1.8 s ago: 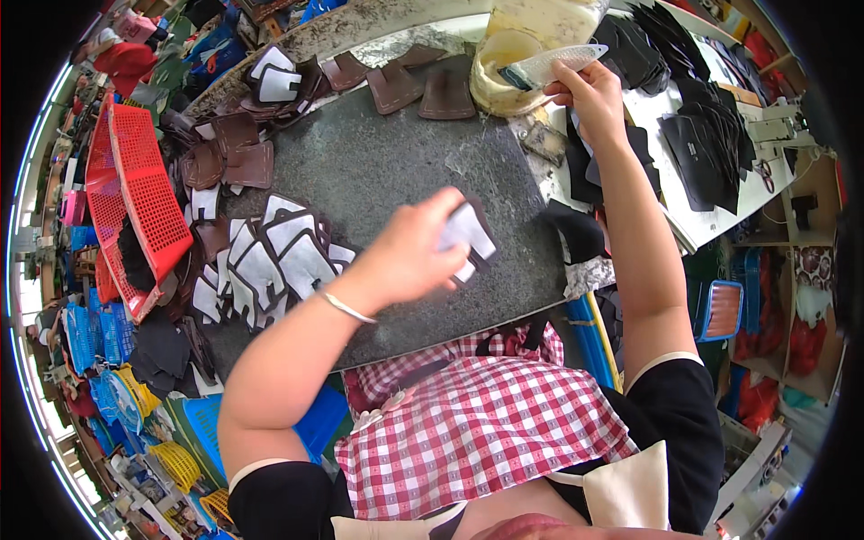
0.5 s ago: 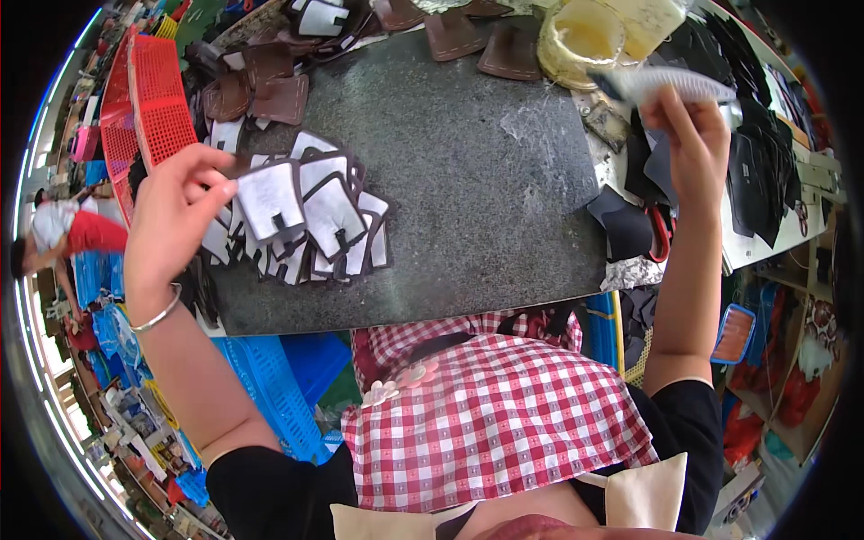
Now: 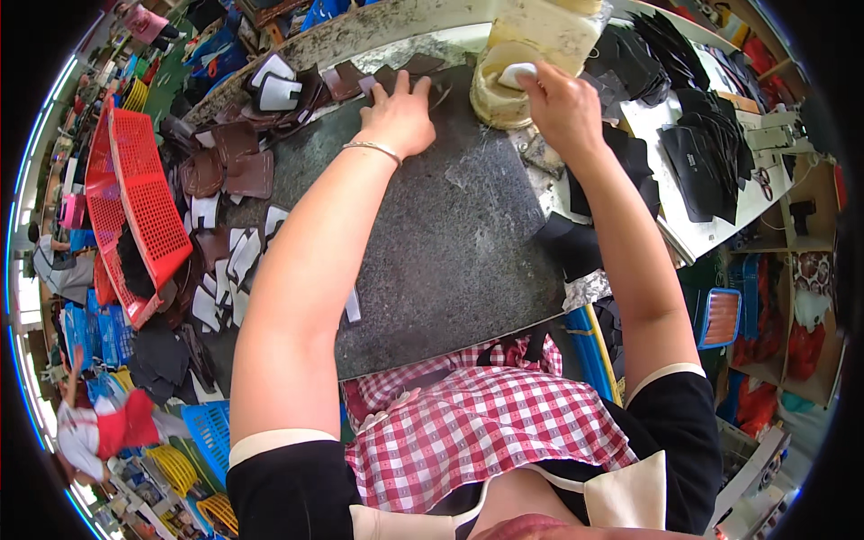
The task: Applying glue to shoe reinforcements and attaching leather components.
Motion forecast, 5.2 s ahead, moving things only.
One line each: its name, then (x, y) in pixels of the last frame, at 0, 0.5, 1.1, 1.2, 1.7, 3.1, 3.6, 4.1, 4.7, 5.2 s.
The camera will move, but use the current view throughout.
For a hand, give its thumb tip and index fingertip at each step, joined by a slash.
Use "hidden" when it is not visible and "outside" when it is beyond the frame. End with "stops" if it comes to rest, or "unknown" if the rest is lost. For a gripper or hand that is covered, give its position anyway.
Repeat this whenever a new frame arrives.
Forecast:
glue brush with translucent handle: (517, 76) (557, 64) (557, 156) (563, 190) (514, 227) (530, 81) stops
brown leather piece with white reinforcement: (387, 81) (393, 107) (468, 263) (469, 264) (466, 262) (423, 272) stops
black leather piece: (570, 244) (570, 244) (570, 244) (570, 244) hidden (558, 228) (449, 262) (456, 255) (454, 254) (460, 271)
black leather piece: hidden hidden hidden hidden hidden hidden hidden (479, 250) (488, 266) (570, 182)
left hand: (410, 124)/(420, 77) (392, 110)/(389, 95) (470, 275)/(462, 241) (464, 274)/(460, 246) (435, 253)/(432, 241) (472, 306)/(476, 265) (435, 271)/(443, 249) (449, 281)/(458, 266) (464, 297)/(468, 293) (437, 316)/(445, 287)
right hand: (522, 77)/(529, 75) (559, 66)/(553, 68) (575, 146)/(566, 149) (580, 178)/(567, 177) (515, 226)/(510, 225) (584, 251)/(575, 233) (488, 299)/(477, 280) (490, 278)/(491, 260) (514, 248)/(511, 241) (490, 275)/(477, 235)

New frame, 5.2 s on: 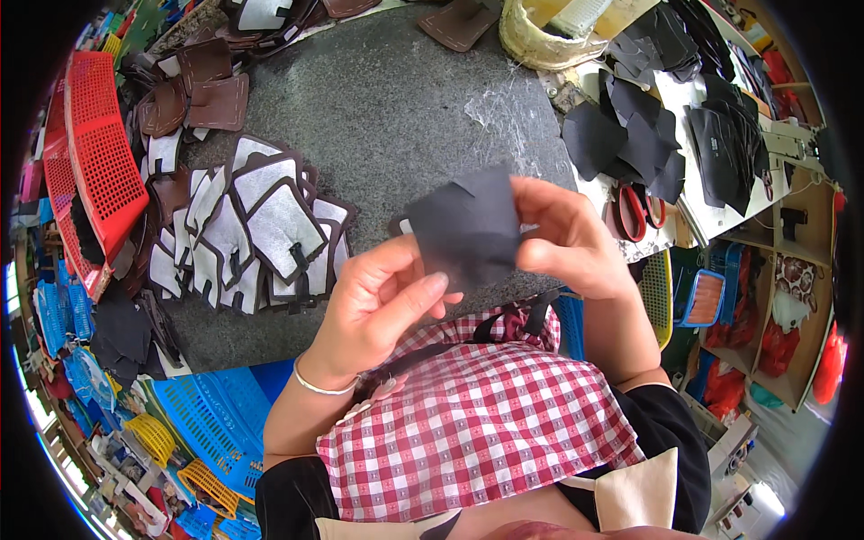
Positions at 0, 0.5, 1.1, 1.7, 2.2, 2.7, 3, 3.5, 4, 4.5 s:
brown leather piece with white reinforcement: (285, 227) (285, 227) (285, 227) (285, 227) (285, 227) (291, 224) (418, 242) (431, 233) hidden hidden
black leather piece: (466, 227) (447, 278) (440, 254) (438, 253) (439, 249) (425, 94) stops
black leather piece: (593, 139) (593, 139) (593, 139) (593, 139) (593, 139) (593, 139) (591, 143) (520, 157) (422, 248) (429, 248)
left hand: (437, 284)/(448, 247) (417, 296)/(423, 280) (417, 286)/(425, 256) (405, 301)/(434, 263) (435, 312)/(445, 264) (301, 275)/(291, 271) (403, 288)/(410, 289) (440, 306)/(385, 227) (406, 289)/(419, 264) (413, 285)/(426, 261)
right hand: (511, 238)/(493, 184) (490, 288)/(459, 270) (484, 278)/(456, 246) (485, 272)/(458, 240) (481, 287)/(465, 264) (496, 129)/(491, 90) (608, 122)/(617, 106) (549, 165)/(545, 143) (487, 252)/(450, 234) (488, 256)/(449, 229)

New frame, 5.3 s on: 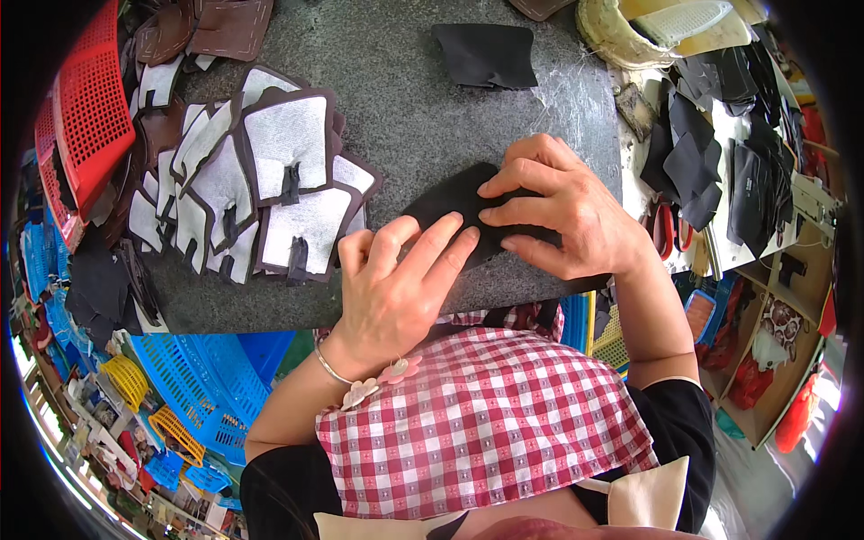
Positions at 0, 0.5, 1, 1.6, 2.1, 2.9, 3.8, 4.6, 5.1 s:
black leather piece: (459, 213) (457, 206) (489, 46) (489, 46) (489, 46) (489, 46) (489, 46) (489, 46) hidden
brown leather piece with white reinforcement: (305, 232) (305, 232) (308, 216) (477, 222) (477, 222) (477, 222) hidden hidden hidden
black leather piece: hidden hidden hidden hidden (733, 216) (478, 266) (463, 228) (459, 220) (503, 37)
bunch of black leather pieces: (684, 159) (684, 159) (684, 159) (629, 155) (625, 169) stops
brown leather piece with white reinforcement: hidden hidden hidden (292, 218) (292, 218) (292, 218) (292, 218) (292, 218) (314, 201)
left hand: (440, 265)/(467, 237) (434, 265)/(463, 231) (281, 180)/(284, 155) (483, 280)/(501, 259) (539, 198)/(573, 154) (411, 273)/(460, 256) (408, 260)/(444, 232) (435, 276)/(455, 238) (329, 237)/(339, 170)
right hand: (518, 234)/(497, 216) (511, 244)/(497, 225) (594, 117)/(618, 70) (618, 225)/(615, 204) (737, 214)/(731, 209) (529, 272)/(500, 247) (506, 253)/(488, 215) (494, 273)/(482, 249) (521, 93)/(521, 52)

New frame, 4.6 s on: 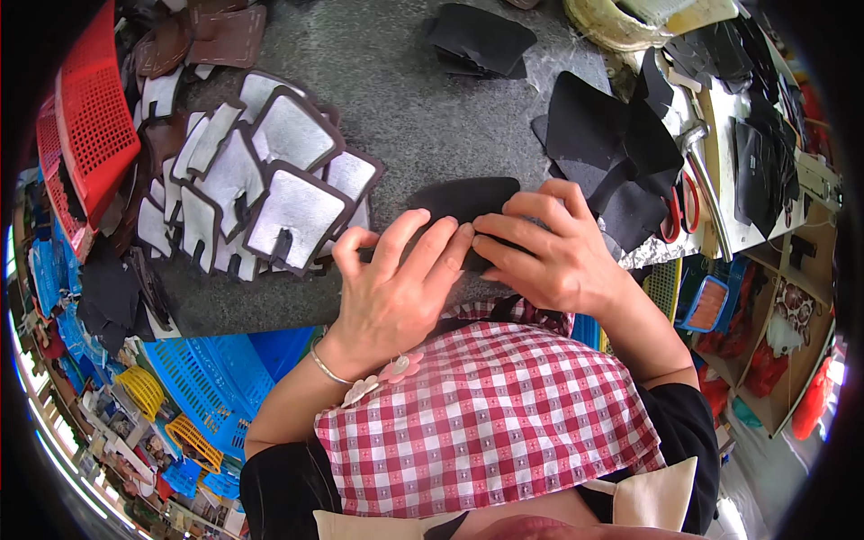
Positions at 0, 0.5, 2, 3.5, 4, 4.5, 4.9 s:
black leather piece: (466, 213) (499, 29) (495, 29) (495, 29) (495, 29) (495, 29) hidden
brown leather piece with white reinforcement: (297, 217) (319, 198) (501, 224) hidden hidden hidden hidden
black leather piece: hidden hidden (554, 159) (470, 231) (466, 226) (463, 219) (497, 22)
left hand: (444, 270)/(463, 232) (336, 234)/(343, 167) (539, 216)/(546, 165) (418, 260)/(455, 235) (433, 272)/(459, 242) (449, 285)/(465, 243) (254, 179)/(257, 152)
right hand: (503, 266)/(489, 241) (521, 83)/(517, 43) (563, 200)/(560, 191) (514, 260)/(496, 224) (514, 266)/(492, 229) (502, 267)/(486, 242) (531, 64)/(525, 30)

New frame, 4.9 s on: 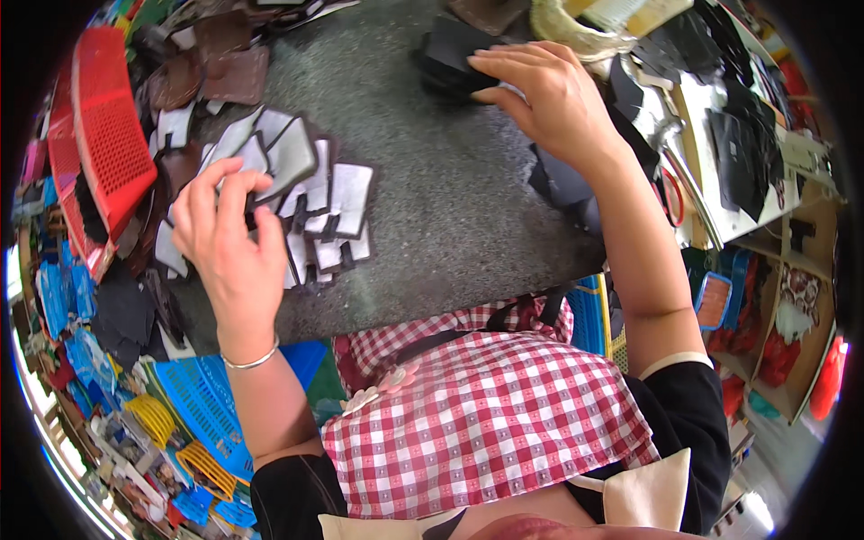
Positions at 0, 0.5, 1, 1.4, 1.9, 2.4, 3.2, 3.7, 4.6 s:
brown leather piece with white reinforcement: (285, 159) (466, 232) (481, 256) (481, 256) hidden hidden hidden hidden hidden
black leather piece: (560, 175) (568, 158) (511, 236) (472, 256) (474, 245) (466, 248) (472, 39) stops
brown leather piece with white reinforcement: hidden (301, 172) (301, 172) (301, 172) (301, 172) (301, 172) (309, 164) (474, 231) (477, 240)
black leather piece: hidden hidden (566, 168) (566, 168) (566, 168) (566, 168) (566, 168) (567, 179) (482, 218)
left hand: (259, 209)/(260, 185) (470, 275)/(485, 258) (467, 249)/(488, 192) (434, 282)/(452, 260) (443, 270)/(452, 248) (444, 295)/(465, 262) (303, 216)/(306, 196) (484, 283)/(485, 252) (440, 236)/(456, 208)
right hand: (494, 85)/(485, 54) (582, 151)/(585, 106) (558, 237)/(533, 217) (516, 286)/(494, 252) (512, 283)/(493, 242) (497, 290)/(490, 259) (534, 87)/(538, 57) (576, 169)/(587, 157) (521, 224)/(495, 203)

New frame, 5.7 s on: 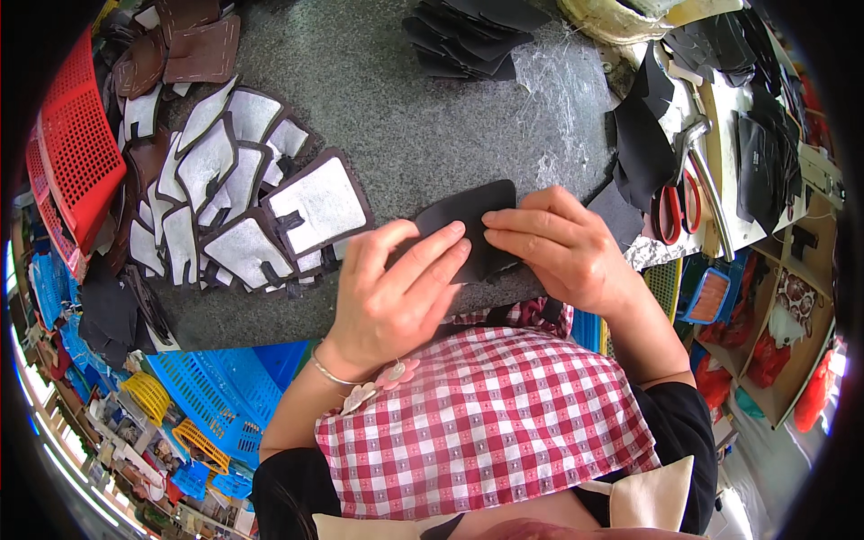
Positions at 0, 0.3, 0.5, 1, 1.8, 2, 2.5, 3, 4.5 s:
black leather piece: (466, 232) (461, 230) (458, 222) outside (537, 15) stops
brown leather piece with white reinforcement: (317, 204) (317, 204) (317, 204) (320, 196) (477, 259) (466, 274) (466, 274) (466, 274) hidden
black leather piece: hidden hidden hidden hidden (665, 102) (443, 192) (404, 208) (499, 192) (441, 240)
black leather piece: hidden hidden hidden hidden hidden (547, 215) (643, 184) stops
left hand: (441, 282)/(463, 245) (454, 299)/(470, 259) (454, 292)/(468, 253) (280, 247)/(289, 231) (475, 303)/(477, 203) (466, 211)/(476, 163) (409, 201)/(410, 191) (447, 264)/(394, 145) (443, 305)/(453, 260)
right hand: (521, 262)/(501, 232) (514, 265)/(505, 242) (516, 274)/(504, 252) (492, 39)/(484, 8) (624, 172)/(640, 172) (531, 260)/(526, 239) (651, 184)/(649, 155) (506, 202)/(496, 163) (495, 270)/(477, 237)

